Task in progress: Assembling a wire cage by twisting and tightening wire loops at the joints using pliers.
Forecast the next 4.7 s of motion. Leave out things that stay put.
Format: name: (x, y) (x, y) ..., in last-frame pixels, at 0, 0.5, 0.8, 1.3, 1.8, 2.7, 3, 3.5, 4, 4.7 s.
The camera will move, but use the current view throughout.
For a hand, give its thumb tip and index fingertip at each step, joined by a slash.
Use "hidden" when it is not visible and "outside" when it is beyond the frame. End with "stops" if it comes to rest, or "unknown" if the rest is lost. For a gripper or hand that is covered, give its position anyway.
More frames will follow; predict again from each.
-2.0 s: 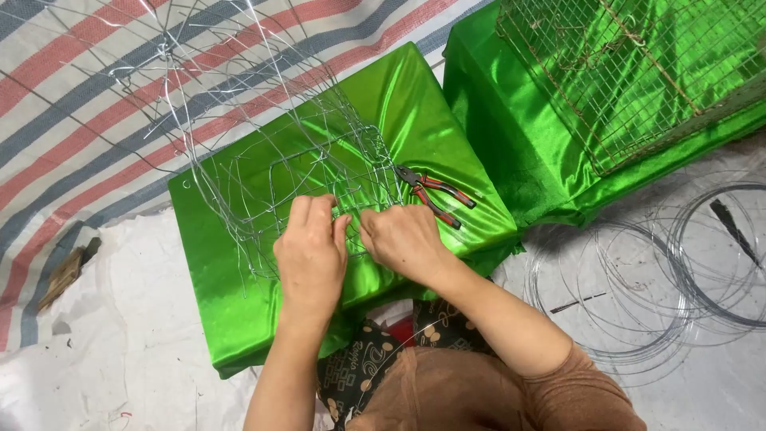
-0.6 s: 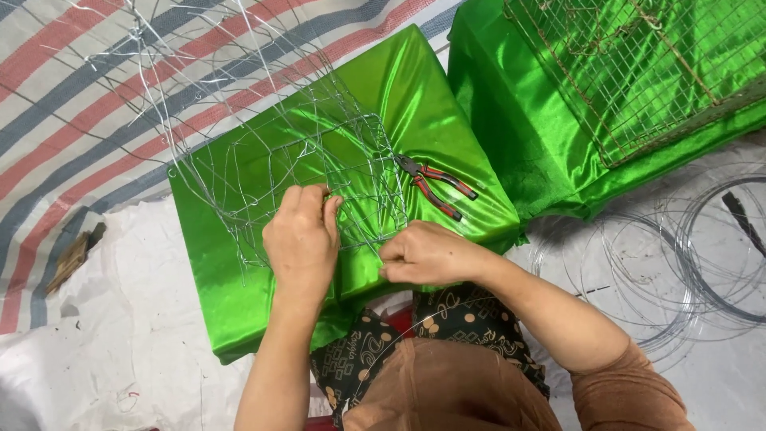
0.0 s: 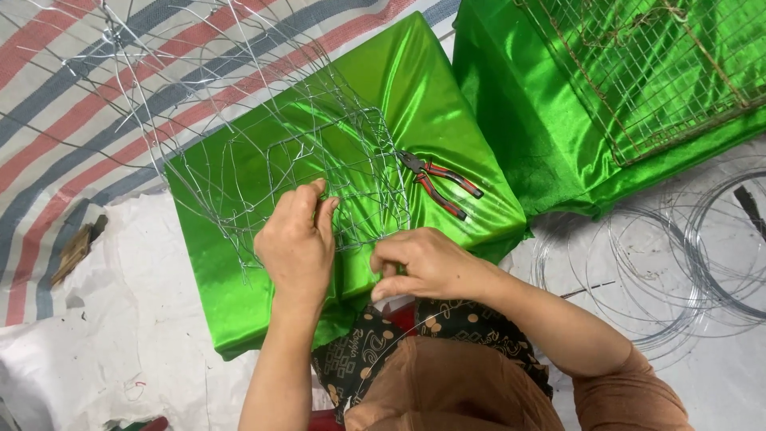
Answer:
silver wire cage frame: (266, 126) (258, 124) (259, 130) (238, 144) (227, 147) (237, 148) (236, 147) (245, 148) (246, 147) (270, 134)
left hand: (338, 195)/(323, 188) (340, 202)/(328, 196) (347, 205)/(340, 192) (336, 207)/(334, 193) (324, 218)/(334, 210) (317, 210)/(325, 217) (319, 210)/(332, 214) (333, 197)/(329, 206) (320, 213)/(335, 213) (313, 182)/(312, 177)
right hand: (370, 295)/(375, 275) (378, 295)/(347, 275) (378, 267)/(345, 284) (376, 160)/(331, 196) (313, 97)/(260, 136) (288, 220)/(298, 223) (266, 198)/(294, 190) (284, 188)/(270, 182) (270, 179)/(283, 170) (445, 204)/(454, 189)

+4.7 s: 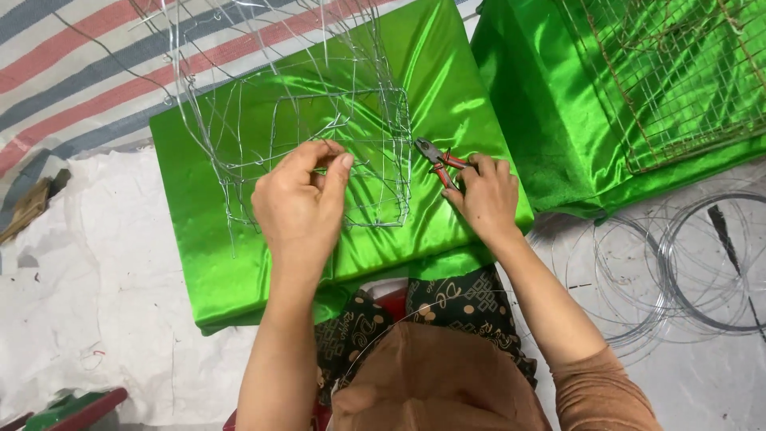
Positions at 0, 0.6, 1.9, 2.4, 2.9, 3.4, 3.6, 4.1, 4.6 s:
silver wire cage frame: (302, 96) (301, 104) (297, 111) (294, 112) (294, 111) (293, 111) (290, 113) (282, 126) (278, 130)
red and black pliers: (448, 168) (454, 236) (366, 237) (364, 237) (366, 237) (362, 238) (364, 234) (413, 189) (385, 181)
left hand: (342, 155)/(341, 149) (333, 158)/(337, 165) (332, 157)/(337, 168) (330, 157)/(338, 169) (330, 154)/(344, 169) (332, 153)/(347, 172) (327, 149)/(339, 176) (327, 157)/(322, 146) (320, 155)/(326, 163)
right hand: (452, 194)/(464, 180) (448, 277)/(450, 264) (376, 294)/(367, 270) (379, 302)/(360, 269) (379, 298)/(367, 273) (358, 290)/(357, 284) (358, 292)/(352, 279) (427, 186)/(424, 157) (427, 184)/(415, 159)

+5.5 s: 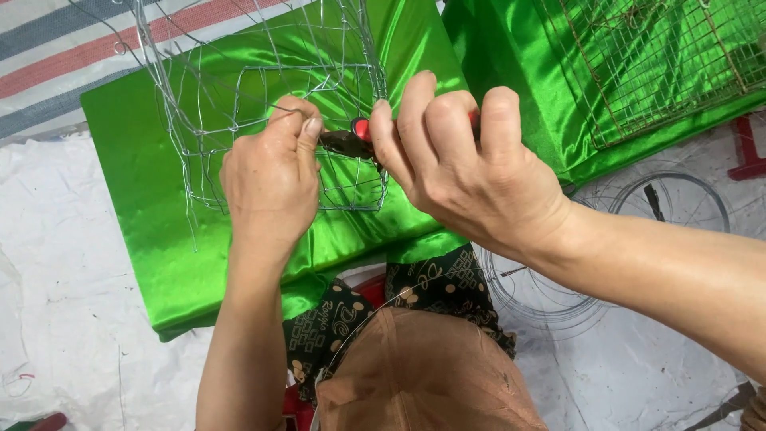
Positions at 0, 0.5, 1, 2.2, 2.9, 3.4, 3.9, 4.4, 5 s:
silver wire cage frame: (273, 81) (270, 85) (259, 86) (239, 55) (246, 57) (246, 56) (233, 63) (243, 63) (249, 58)
red and black pliers: (389, 138) (373, 136) (390, 143) hidden (426, 171) stops
left hand: (312, 118)/(313, 145) (304, 123)/(315, 145) (312, 120)/(312, 116) (329, 145)/(329, 151) (325, 138)/(332, 134) (332, 138)/(333, 145) (325, 138)/(327, 142) (345, 142)/(335, 139) (360, 147)/(341, 127)
right hand: (384, 118)/(390, 98) (371, 114)/(412, 97) (409, 147)/(353, 146) (303, 103)/(321, 114) (315, 91)/(326, 117) (315, 91)/(325, 124) (278, 103)/(312, 142) (290, 95)/(325, 117) (300, 91)/(331, 79)

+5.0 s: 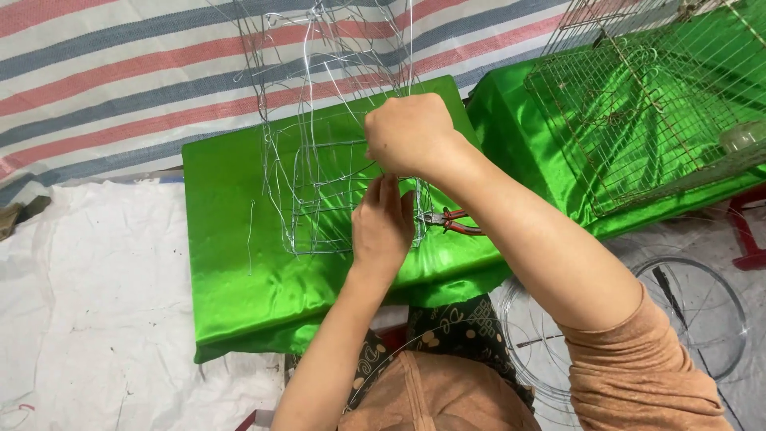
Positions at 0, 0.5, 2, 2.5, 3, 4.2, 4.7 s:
silver wire cage frame: (340, 127) (344, 131) (350, 138) (346, 138) (344, 139) (347, 145) (347, 152)
left hand: (408, 193)/(395, 177) (407, 197)/(392, 159) (405, 175)/(373, 113) (391, 154)/(380, 146) (376, 137)/(367, 152) (384, 176)/(356, 121) (269, 219)/(296, 230)
right hand: (370, 151)/(392, 144) (368, 149)/(395, 156) (408, 197)/(413, 171) (388, 178)/(382, 185) (382, 182)/(371, 187) (440, 219)/(432, 209) (444, 188)/(424, 178)

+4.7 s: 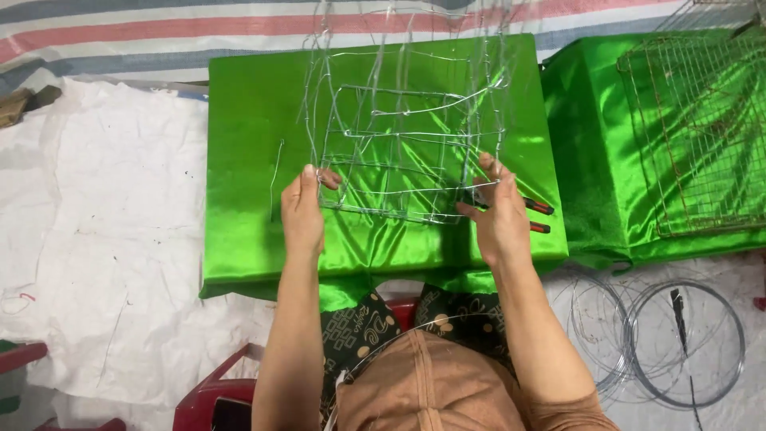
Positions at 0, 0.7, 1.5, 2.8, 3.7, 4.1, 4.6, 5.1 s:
silver wire cage frame: (407, 108) (365, 97) stops
long thin wire strand: (421, 326) (421, 326) (416, 324) (436, 268) (520, 120) (630, 95) (463, 68) (392, 144)
left hand: (304, 168)/(332, 187) (266, 200)/(254, 180) (329, 338)/(330, 328) (276, 303)/(281, 292) (288, 249)/(289, 241) (422, 228)/(424, 233) (416, 226)/(413, 227) (372, 259)/(379, 259)
right hand: (513, 174)/(486, 156) (507, 166)/(508, 143) (433, 311)/(429, 300) (567, 297)/(563, 277) (683, 210)/(675, 198) outside unknown

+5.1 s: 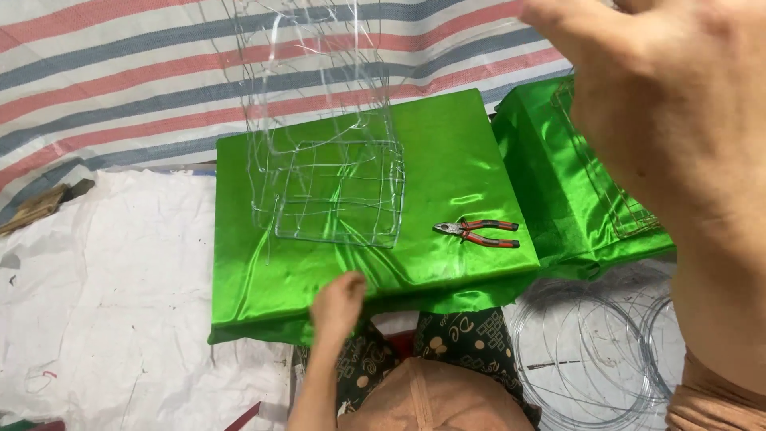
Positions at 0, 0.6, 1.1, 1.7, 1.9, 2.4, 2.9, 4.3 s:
red and black pliers: (472, 231) (472, 231) (472, 231) (472, 231) (474, 232) (480, 231) (480, 234) (430, 298)
long thin wire strand: (357, 182) (276, 281) (353, 305) (392, 339) (375, 332) (343, 284) (335, 277) (317, 290)
left hand: (357, 285)/(364, 284) (137, 421)/(141, 411) (212, 377)/(191, 372) (398, 341)/(394, 344) (401, 321)/(399, 328) (368, 285)/(371, 292) (392, 274)/(389, 288) (298, 301)/(304, 302)

